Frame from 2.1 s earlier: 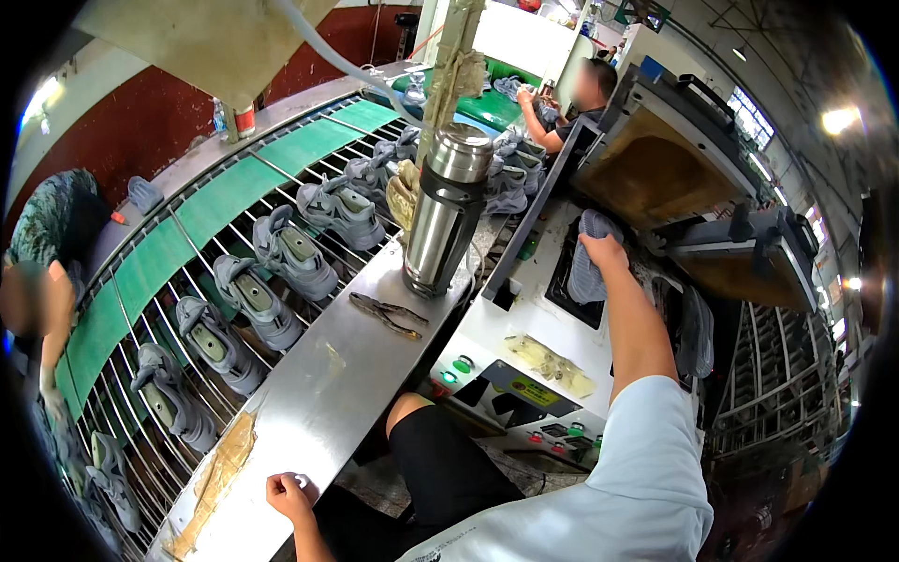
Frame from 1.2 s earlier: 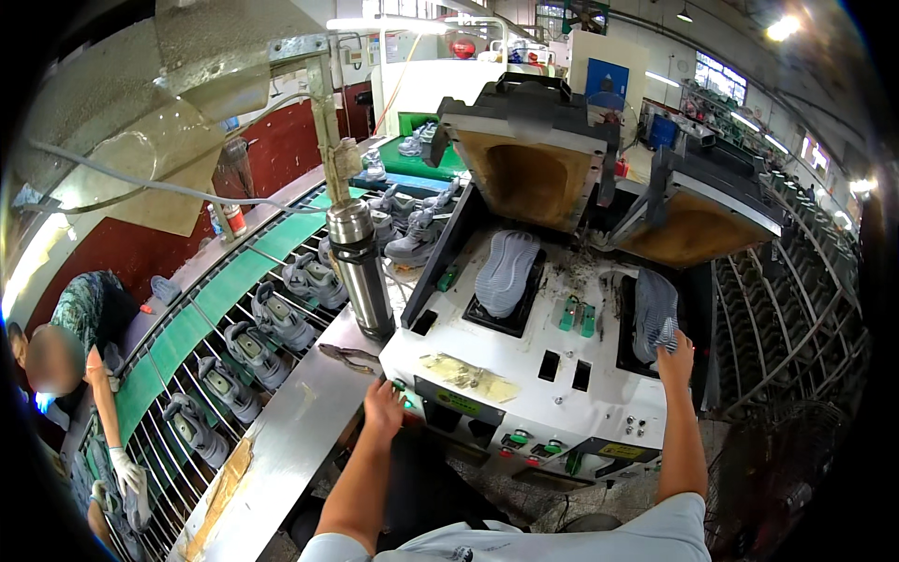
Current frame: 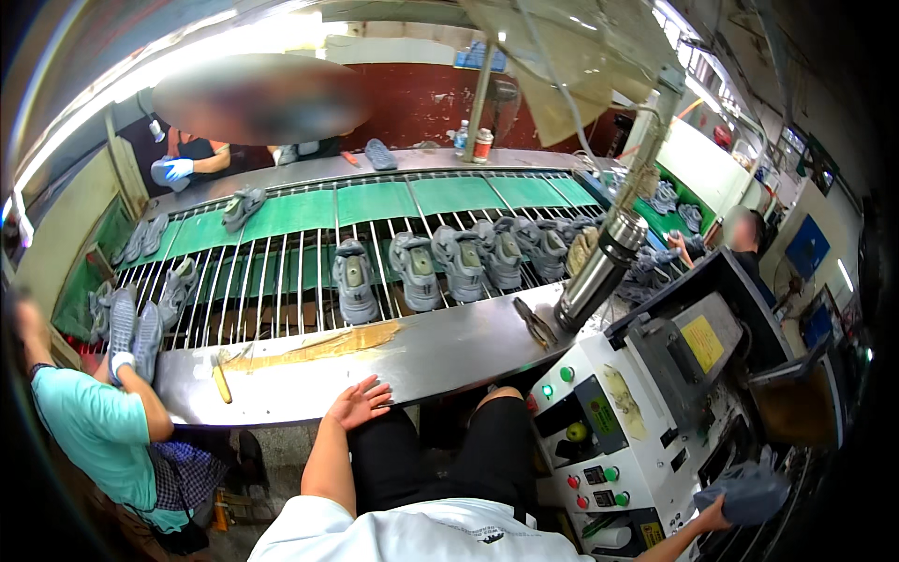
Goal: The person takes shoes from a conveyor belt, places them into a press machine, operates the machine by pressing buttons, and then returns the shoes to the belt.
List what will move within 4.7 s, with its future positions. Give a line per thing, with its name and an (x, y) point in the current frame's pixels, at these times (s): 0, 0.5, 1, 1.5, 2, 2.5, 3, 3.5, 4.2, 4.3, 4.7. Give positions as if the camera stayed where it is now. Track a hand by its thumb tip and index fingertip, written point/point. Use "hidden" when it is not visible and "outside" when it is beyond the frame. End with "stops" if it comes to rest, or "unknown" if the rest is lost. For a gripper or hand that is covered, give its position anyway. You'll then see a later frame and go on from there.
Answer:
grey sneaker: (744, 493) (645, 426) (287, 380) (303, 338) (306, 287) (306, 288) (305, 284) (321, 287) stops
left hand: (356, 385)/(377, 377) (406, 415)/(413, 390) (297, 405)/(273, 388) (315, 372)/(284, 354) (321, 313)/(292, 298) (323, 341)/(303, 325) (311, 298)/(290, 285) (325, 399)/(337, 348) (412, 463)/(427, 460) (438, 401)/(442, 400) (430, 425)/(432, 426)
right hand: (726, 493)/(737, 514) (635, 465)/(631, 440) (359, 434)/(340, 415) (489, 391)/(491, 396) (489, 391)/(492, 396) (484, 393)/(489, 396) (488, 393)/(492, 400) (485, 393)/(490, 400) (484, 401)/(478, 412) (467, 408)/(459, 421) (444, 419)/(442, 429)

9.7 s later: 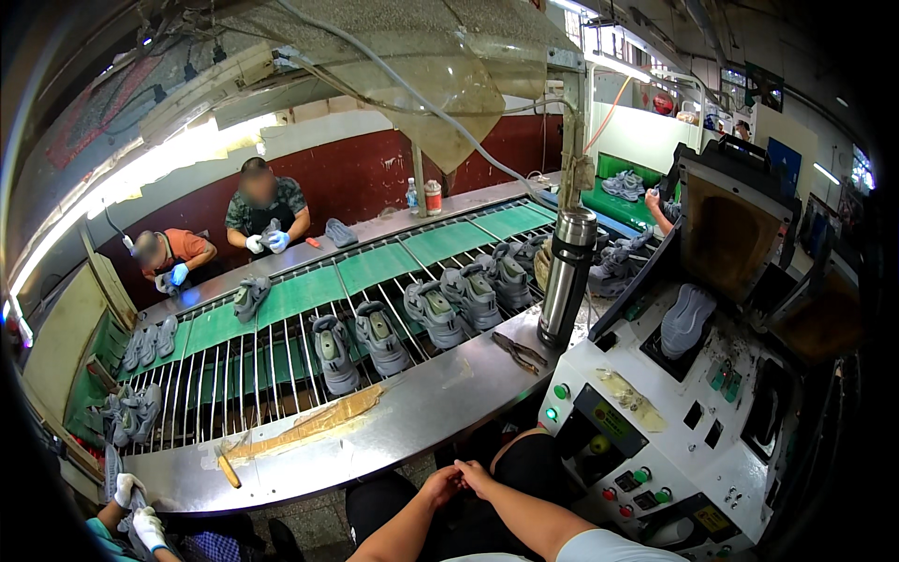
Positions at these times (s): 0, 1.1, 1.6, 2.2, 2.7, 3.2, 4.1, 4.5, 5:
right hand: (456, 460)/(456, 470) (452, 465)/(454, 472) (451, 466)/(454, 476) (452, 464)/(454, 475) (451, 464)/(452, 477) (449, 466)/(447, 478) (446, 471)/(449, 479) (462, 464)/(462, 476) (645, 359)/(650, 367)

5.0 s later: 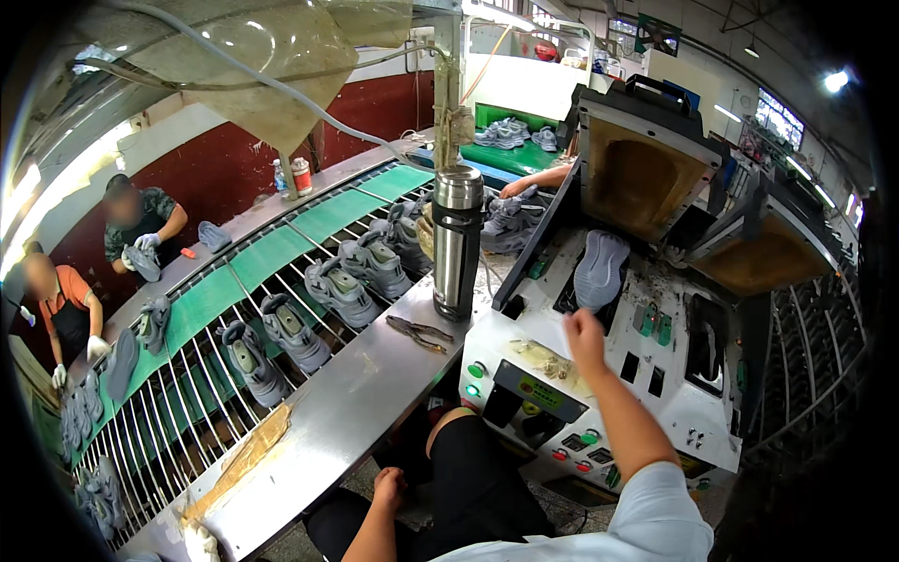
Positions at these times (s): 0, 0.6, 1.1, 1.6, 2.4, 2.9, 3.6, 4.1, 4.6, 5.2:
grey sneaker: (600, 270) (599, 276) (631, 293) (256, 466) (202, 408) (209, 404) stops
grey sneaker: (122, 364) (122, 364) (122, 364) (122, 364) (122, 364) (122, 364) (126, 384) (131, 437) (227, 531) (621, 439)
left hand: (400, 472)/(399, 473) (398, 472)/(401, 474) (417, 466)/(419, 466) (262, 492)/(244, 478) (223, 419)/(191, 416) (150, 413)/(131, 402) (135, 411)/(129, 388) (127, 458)/(118, 440) outside/(245, 548) (378, 517)/(383, 520)
right hand: (562, 322)/(570, 329) (589, 257)/(624, 245) (613, 319)/(651, 306) (320, 482)/(316, 483) (273, 440)/(285, 437) (276, 457)/(282, 453) (263, 459)/(270, 455) (261, 456)/(266, 454) (275, 501)/(266, 484) (647, 461)/(621, 434)

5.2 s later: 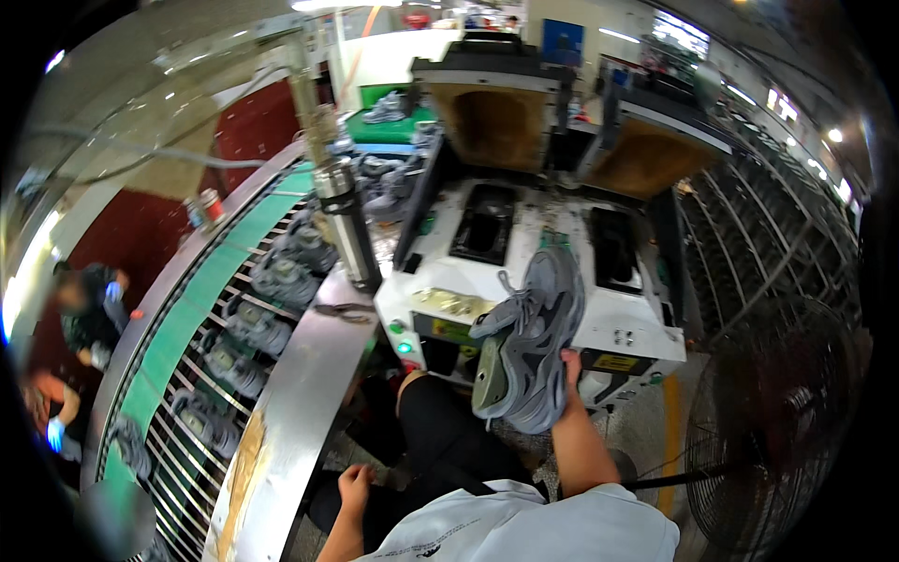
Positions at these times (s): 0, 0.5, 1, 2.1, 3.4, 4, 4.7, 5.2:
grey sneaker: (531, 337) (638, 237) (630, 243) hidden hidden hidden hidden hidden
grey sneaker: (131, 447) (131, 447) (131, 447) (131, 447) (143, 433) (147, 455) (303, 372) (497, 233)
left hand: (369, 465)/(375, 468) (367, 465)/(370, 468) (386, 448)/(391, 449) (339, 451)/(343, 449) (149, 432)/(141, 450) (142, 472)/(147, 466) (286, 447)/(295, 416) (327, 441)/(329, 442)
right hand: (564, 353)/(537, 335) (642, 228)/(662, 213) (624, 238)/(645, 227) (424, 418)/(426, 413) (269, 443)/(273, 439) (262, 445)/(266, 442) (339, 384)/(332, 362) (510, 220)/(532, 200)

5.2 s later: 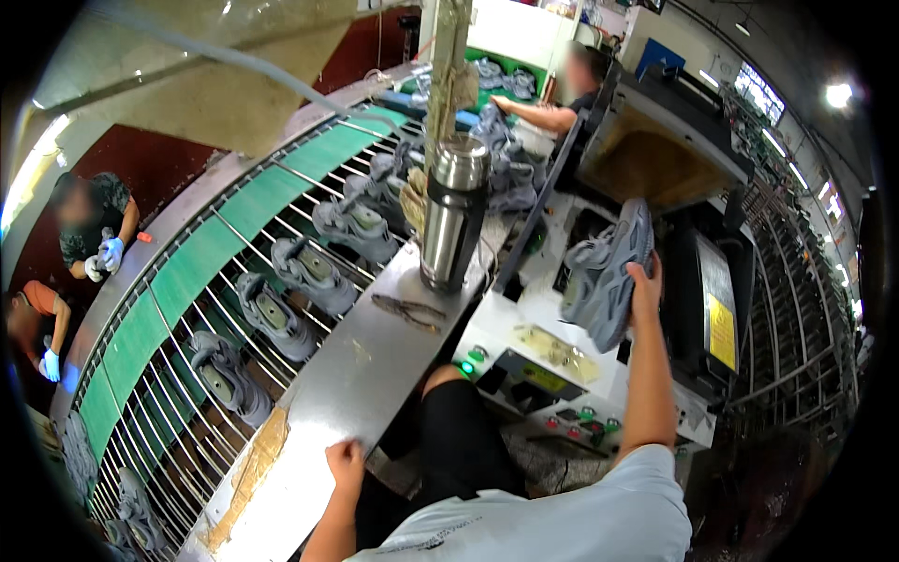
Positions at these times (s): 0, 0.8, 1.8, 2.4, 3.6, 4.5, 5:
grey sneaker: hidden hidden hidden hidden (709, 337) (709, 337) (698, 322)
grey sneaker: (610, 275) (598, 247) (590, 282) hidden hidden hidden hidden
left hand: (359, 445)/(360, 445) (352, 466)/(352, 467) (316, 439)/(311, 443) (297, 477)/(298, 485) (298, 484)/(298, 491) (287, 484)/(288, 492) (288, 485)/(290, 494)
right hand: (626, 266)/(645, 248) (583, 241)/(614, 235) (617, 438)/(619, 436) (626, 382)/(631, 386) (632, 382)/(637, 390) (686, 352)/(701, 346) (703, 308)/(722, 303)

